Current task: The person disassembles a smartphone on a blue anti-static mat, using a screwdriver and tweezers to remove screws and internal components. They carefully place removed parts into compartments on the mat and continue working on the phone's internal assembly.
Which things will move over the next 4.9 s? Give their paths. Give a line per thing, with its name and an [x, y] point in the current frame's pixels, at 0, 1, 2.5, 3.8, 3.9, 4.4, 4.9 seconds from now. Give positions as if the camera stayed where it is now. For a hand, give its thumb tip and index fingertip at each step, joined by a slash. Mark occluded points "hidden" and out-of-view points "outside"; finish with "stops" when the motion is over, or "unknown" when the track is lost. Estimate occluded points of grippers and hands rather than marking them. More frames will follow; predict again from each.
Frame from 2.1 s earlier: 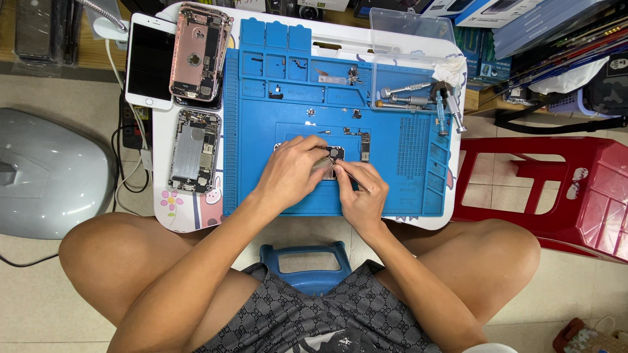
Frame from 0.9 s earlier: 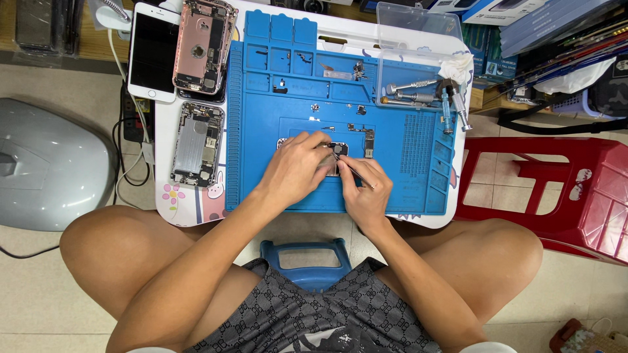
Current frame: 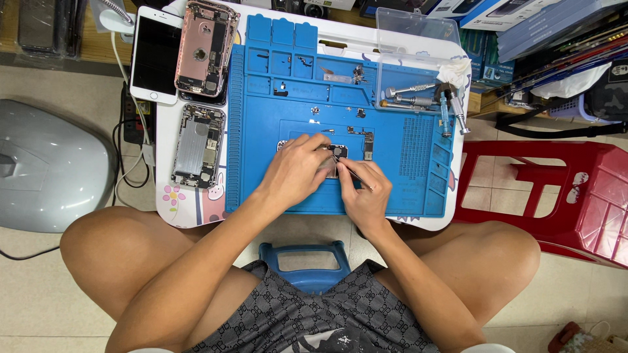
curved metal tweezers: [354, 176] [355, 178] [381, 168] [392, 190] stops
left hand: [324, 171]/[327, 159] [324, 170]/[328, 158] [337, 161]/[341, 161] [347, 172]/[351, 171] stops
right hand: [340, 162]/[338, 159] [341, 164]/[337, 160] [357, 164]/[350, 161] [366, 179]/[368, 182] stops

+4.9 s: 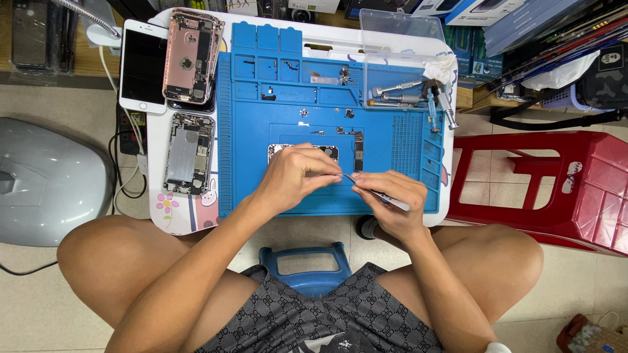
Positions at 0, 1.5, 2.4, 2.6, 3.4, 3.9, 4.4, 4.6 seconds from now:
curved metal tweezers: [378, 193] [391, 190] [387, 190] [386, 190] [408, 153] [386, 134] [384, 148] [384, 148]
left hand: [337, 178]/[342, 176] [318, 183]/[326, 158] stops
right hand: [353, 182]/[352, 186] [370, 187]/[373, 183] [367, 185]/[369, 181] [367, 185]/[369, 181] [395, 144]/[394, 141] [389, 149]/[381, 143] [404, 140]/[402, 126] [445, 110]/[447, 106]

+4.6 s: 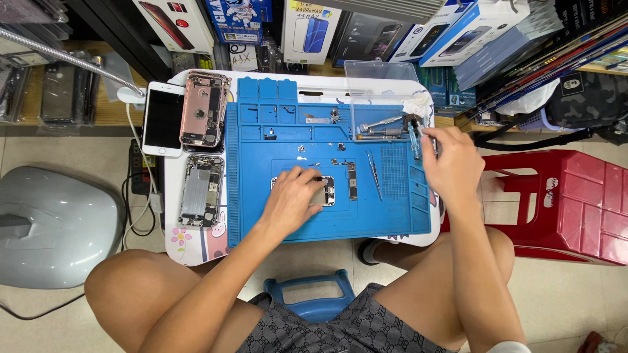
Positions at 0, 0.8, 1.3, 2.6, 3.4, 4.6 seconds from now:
silver precision screwdriver: [427, 134] [432, 127] [390, 158] [348, 167] stops
right hand: [422, 138]/[424, 134] [431, 136]/[436, 125] [394, 149]/[391, 151] [347, 165]/[349, 158] [338, 162]/[346, 160] [338, 167]/[343, 162]

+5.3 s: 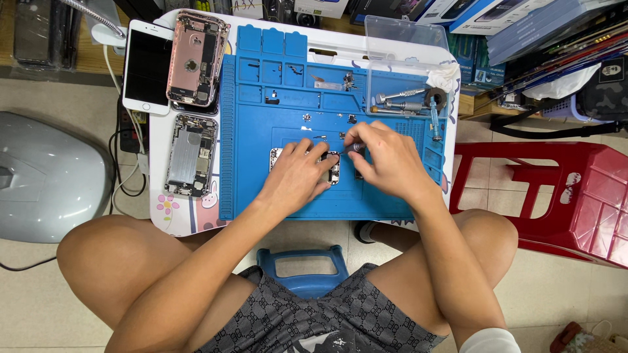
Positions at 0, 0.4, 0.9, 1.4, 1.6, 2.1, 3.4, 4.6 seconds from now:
silver precision screwdriver: [354, 148] [356, 147] [354, 148] [353, 149] [356, 145] [360, 152] [361, 150] [368, 149]
right hand: [352, 156]/[351, 146] [349, 151]/[351, 141] [352, 155]/[351, 146] [352, 156]/[351, 145] [345, 145]/[356, 137] [348, 149]/[353, 145] [350, 152]/[357, 143] [357, 154]/[356, 145]

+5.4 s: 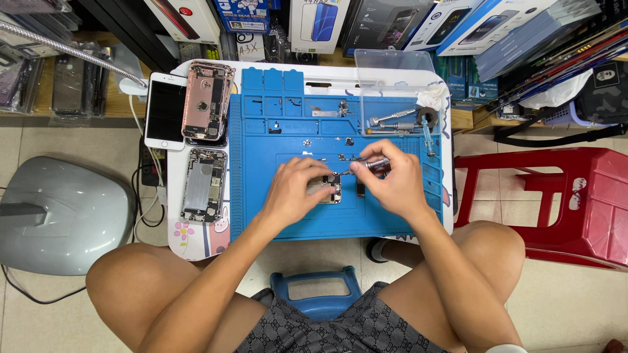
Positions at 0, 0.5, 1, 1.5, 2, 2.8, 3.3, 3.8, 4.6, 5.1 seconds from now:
curved metal tweezers: hidden hidden [383, 172] [383, 172] [383, 172] [385, 161] [372, 185] [393, 187] [375, 186] [365, 195]
silver precision screwdriver: [371, 166] [369, 167] [408, 145] [439, 127] [434, 133] stops
left hand: [331, 190]/[332, 175] [333, 180]/[335, 177] [330, 181]/[333, 179] [329, 184]/[333, 181] [326, 184]/[329, 181] [330, 182]/[333, 179] [330, 183]/[333, 181] [330, 183]/[333, 180] [331, 183]/[334, 181] [323, 173]/[325, 171]
right hand: [355, 166]/[362, 158] [353, 163]/[362, 161] [398, 136]/[405, 138] [441, 132]/[446, 124] [446, 131]/[447, 124] [384, 168]/[383, 151] [384, 168]/[371, 170] [376, 177]/[370, 163] [365, 178]/[356, 184] [357, 199]/[357, 195]

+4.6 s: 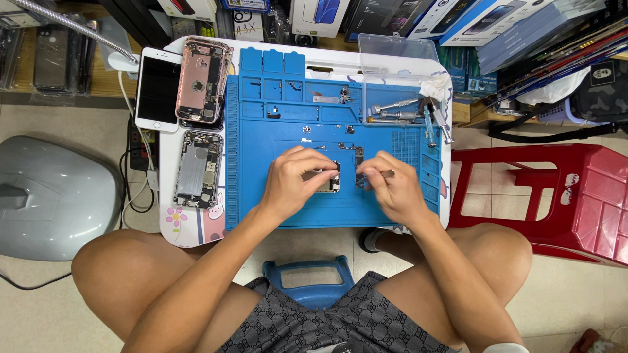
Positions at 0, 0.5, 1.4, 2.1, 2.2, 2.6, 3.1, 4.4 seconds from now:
curved metal tweezers: [379, 175] [367, 184] [382, 185] [379, 188] [380, 188] [378, 189] [378, 187] [394, 183]
left hand: [332, 170]/[335, 169] [324, 160]/[327, 158] [338, 173]/[341, 172] [338, 174]/[341, 174] [339, 174]/[341, 173] [338, 174]/[341, 172] [338, 173]/[341, 171] [327, 183]/[332, 169]
right hand: [368, 166]/[358, 172] [358, 187]/[357, 183] [359, 178]/[355, 179] [357, 181]/[352, 182] [357, 182]/[351, 183] [357, 182]/[351, 184] [358, 179]/[352, 182] [375, 179]/[373, 180]

